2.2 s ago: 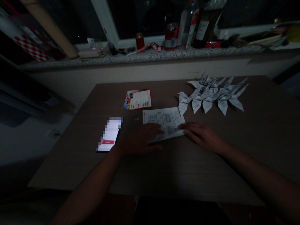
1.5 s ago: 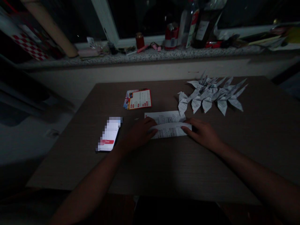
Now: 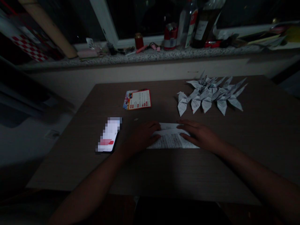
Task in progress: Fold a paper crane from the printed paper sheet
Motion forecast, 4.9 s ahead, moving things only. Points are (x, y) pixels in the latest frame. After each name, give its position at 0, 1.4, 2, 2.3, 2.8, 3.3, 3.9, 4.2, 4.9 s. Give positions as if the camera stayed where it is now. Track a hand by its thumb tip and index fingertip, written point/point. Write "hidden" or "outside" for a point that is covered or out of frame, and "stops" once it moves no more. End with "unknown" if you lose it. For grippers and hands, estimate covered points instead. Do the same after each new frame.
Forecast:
left hand: (160, 136)/(161, 131) (161, 132)/(160, 125) (162, 131)/(160, 126) (161, 130)/(160, 125) (157, 131)/(157, 125) (156, 130)/(157, 126) stops
right hand: (183, 135)/(177, 129) (185, 131)/(181, 124) (184, 129)/(181, 125) (184, 128)/(181, 125) (184, 129)/(182, 125) (185, 129)/(185, 125) stops

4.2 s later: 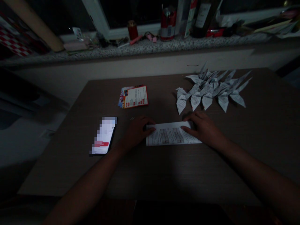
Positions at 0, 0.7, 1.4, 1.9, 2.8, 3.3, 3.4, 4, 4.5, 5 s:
white printed paper sheet: (172, 134) (172, 134) (172, 135) (181, 145) (180, 146) (180, 147) (180, 147) (181, 157) (188, 161) (182, 160)
left hand: (154, 129)/(154, 125) (153, 129)/(155, 125) (156, 128)/(156, 126) (161, 128)/(160, 123) (159, 125)/(157, 126) (159, 124)/(156, 128) (158, 124)/(156, 128) (164, 128)/(162, 130) (177, 129)/(177, 126) (174, 127)/(173, 123)
right hand: (184, 126)/(184, 123) (183, 127)/(184, 123) (185, 129)/(181, 123) (182, 133)/(182, 136) (184, 135)/(184, 138) (184, 135)/(184, 139) (184, 135)/(184, 139) (181, 137)/(180, 140) (182, 129)/(184, 133) (183, 127)/(183, 130)

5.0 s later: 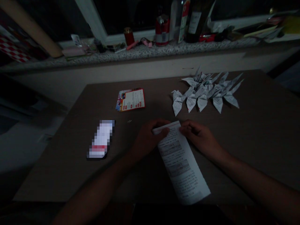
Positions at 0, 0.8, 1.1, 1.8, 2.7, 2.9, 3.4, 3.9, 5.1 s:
white printed paper sheet: (178, 161) (179, 162) (179, 163) (182, 158) (182, 156) (184, 154) (184, 156) (184, 154) (185, 145)
left hand: (170, 129)/(170, 125) (170, 131)/(171, 126) (170, 131)/(170, 126) (168, 124)/(171, 127) (166, 122)/(170, 121) (166, 122)/(171, 125) (163, 120)/(167, 128) (167, 124)/(171, 126) (173, 132)/(175, 137)
right hand: (179, 129)/(179, 132) (178, 129)/(177, 133) (178, 129)/(177, 132) (182, 121)/(180, 128) (184, 120)/(180, 126) (184, 118)/(181, 125) (183, 120)/(180, 125) (186, 118)/(182, 123) (191, 113)/(187, 118)

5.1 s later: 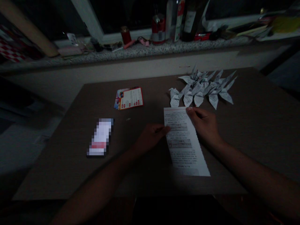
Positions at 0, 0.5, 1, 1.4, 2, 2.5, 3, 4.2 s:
white printed paper sheet: (183, 141) (185, 136) (189, 126) (175, 119) (166, 125) (169, 124) (170, 125) (169, 126)
left hand: (171, 128)/(173, 133) (174, 133)/(176, 137) (179, 140)/(177, 149) (156, 123)/(157, 127) (170, 147)/(170, 129) (158, 131)/(160, 126) (151, 118)/(152, 113) (151, 118)/(153, 115)
right hand: (187, 109)/(184, 114) (191, 105)/(187, 110) (200, 100)/(195, 104) (194, 105)/(195, 108) (184, 121)/(184, 119) (187, 120)/(189, 121) (192, 113)/(193, 113) (190, 112)/(189, 114)

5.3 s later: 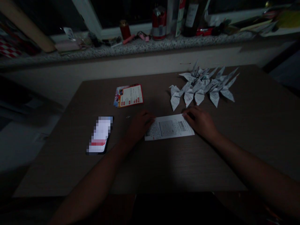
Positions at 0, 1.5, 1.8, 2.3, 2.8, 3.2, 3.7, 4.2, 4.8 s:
left hand: (153, 119)/(155, 119) (162, 128)/(166, 120) (163, 127)/(166, 120) (162, 127)/(165, 120) (167, 130)/(166, 121) (170, 133)/(169, 119) stops
right hand: (185, 115)/(182, 115) (186, 116)/(182, 116) (174, 126)/(169, 114) (176, 132)/(170, 115) (175, 131)/(169, 116) (172, 133)/(168, 116) (184, 134)/(179, 117) (196, 132)/(187, 118) (178, 133)/(170, 119)

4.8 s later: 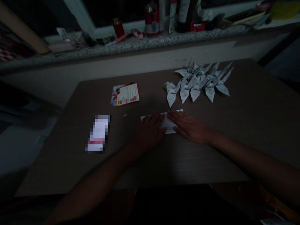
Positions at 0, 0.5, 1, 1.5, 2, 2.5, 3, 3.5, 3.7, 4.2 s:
white printed paper sheet: (165, 123) (165, 123) (165, 123) (165, 123) (159, 133) (151, 133) (152, 131) stops
left hand: (167, 128)/(166, 116) (171, 148)/(176, 132) (159, 151)/(164, 134) (141, 156)/(145, 139) (151, 158)/(159, 145) (160, 149)/(161, 134) (161, 148)/(166, 136) (162, 149)/(166, 136) (163, 149)/(165, 135) (157, 142)/(162, 133)
right hand: (175, 129)/(167, 115) (174, 128)/(166, 115) (174, 129)/(167, 115) (175, 129)/(167, 115) (173, 134)/(161, 122) (166, 126)/(162, 124) (162, 123)/(161, 124) (155, 105)/(155, 108) (156, 105)/(156, 108) (162, 123)/(163, 123)

